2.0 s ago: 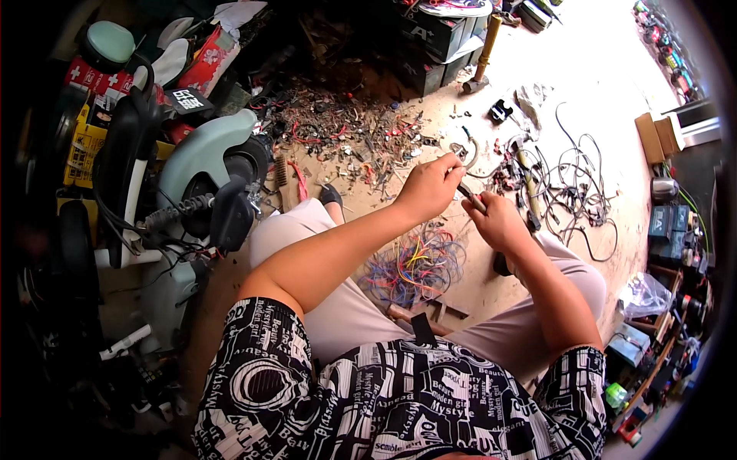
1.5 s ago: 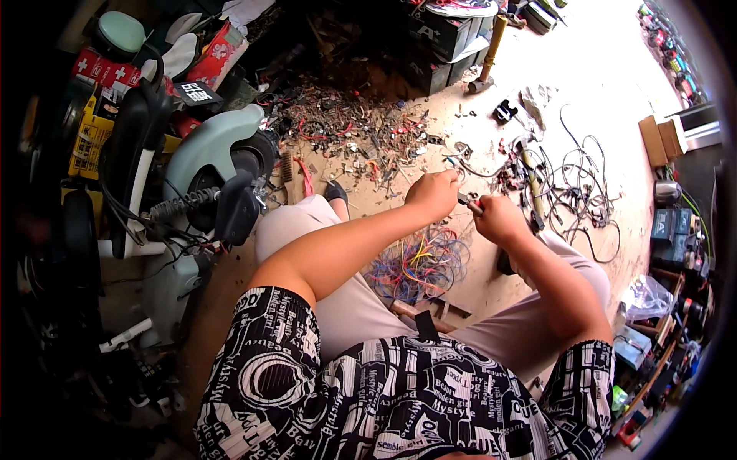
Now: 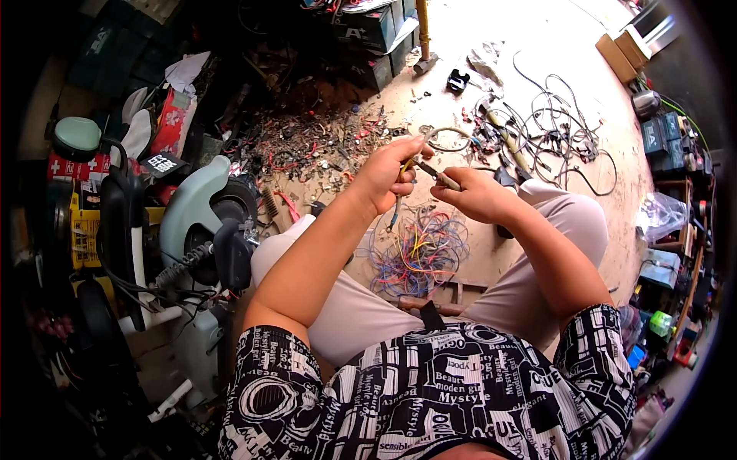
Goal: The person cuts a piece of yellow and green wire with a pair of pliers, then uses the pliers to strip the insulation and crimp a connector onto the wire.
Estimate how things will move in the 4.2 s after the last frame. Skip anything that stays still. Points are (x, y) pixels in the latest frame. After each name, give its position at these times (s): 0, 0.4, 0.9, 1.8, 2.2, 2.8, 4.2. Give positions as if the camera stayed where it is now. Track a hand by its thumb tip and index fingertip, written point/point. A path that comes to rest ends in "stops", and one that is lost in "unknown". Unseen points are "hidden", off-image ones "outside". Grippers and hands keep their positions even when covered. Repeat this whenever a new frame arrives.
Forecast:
pliers with dark handles: (439, 176) (438, 176) (440, 176) (444, 190) (446, 197) (505, 108) (483, 142)
yellow-green wire with grey sheath: (426, 137) (429, 133) (430, 134) hidden hidden (444, 120) (452, 164)
left hand: (418, 139)/(427, 152) (417, 138)/(426, 151) (420, 138)/(427, 152) (431, 168)/(429, 178) (428, 176)/(429, 187) (421, 129)/(430, 145) (452, 160)/(449, 179)
right hand: (434, 192)/(449, 192) (430, 192)/(440, 199) (434, 193)/(442, 204) (442, 199)/(455, 205) (453, 207)/(459, 205) (493, 106)/(478, 120) (464, 151)/(468, 161)

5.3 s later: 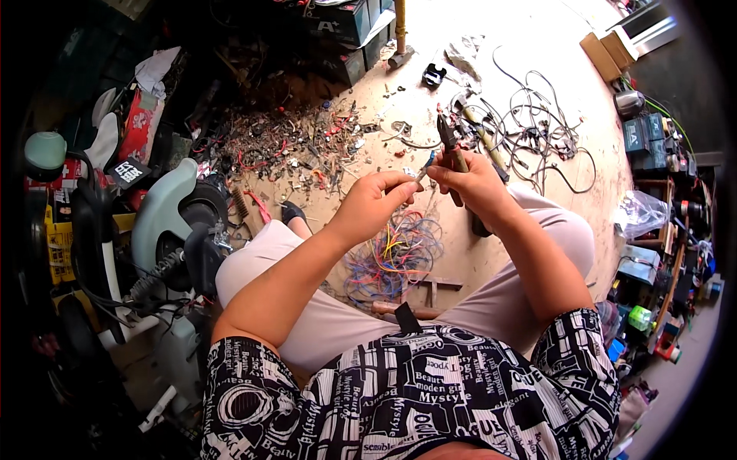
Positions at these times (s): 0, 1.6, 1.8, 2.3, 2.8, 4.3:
pliers with dark handles: (450, 154) (461, 140) (448, 145) (427, 170) (426, 170) (446, 154)
yellow-green wire with grey sheath: (417, 179) (418, 164) (402, 157) (397, 148) (398, 147) (380, 198)
left hand: (411, 189)/(417, 188) (417, 166)/(415, 158) (403, 157)/(400, 150) (392, 154)/(390, 150) (394, 156)/(392, 150) (390, 177)/(393, 175)
right hand: (430, 170)/(434, 176) (437, 142)/(438, 154) (429, 158)/(438, 172) (420, 182)/(445, 194) (421, 183)/(440, 191) (428, 161)/(423, 167)

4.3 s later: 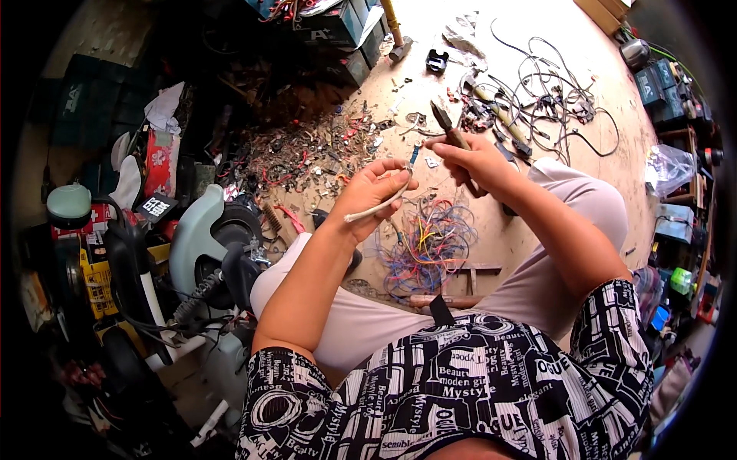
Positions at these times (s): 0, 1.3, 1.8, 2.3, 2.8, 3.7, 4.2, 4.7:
pliers with dark handles: (454, 138) (457, 129) (510, 90) (458, 154) (438, 166) (438, 155) stops
yellow-green wire with grey sheath: (396, 193) (423, 164) (464, 113) (427, 132) (389, 153) (402, 120) (408, 122) (408, 123)
left hand: (402, 171)/(405, 168) (423, 167)/(419, 164) (396, 185)/(395, 182) (401, 167)/(406, 166) (352, 114)/(373, 113) (404, 149)/(407, 143) stops
right hand: (436, 149)/(434, 155) (433, 126)/(441, 139) (489, 84)/(493, 102) (448, 174)/(458, 179) (425, 177)/(432, 187) (436, 167)/(450, 164) stops

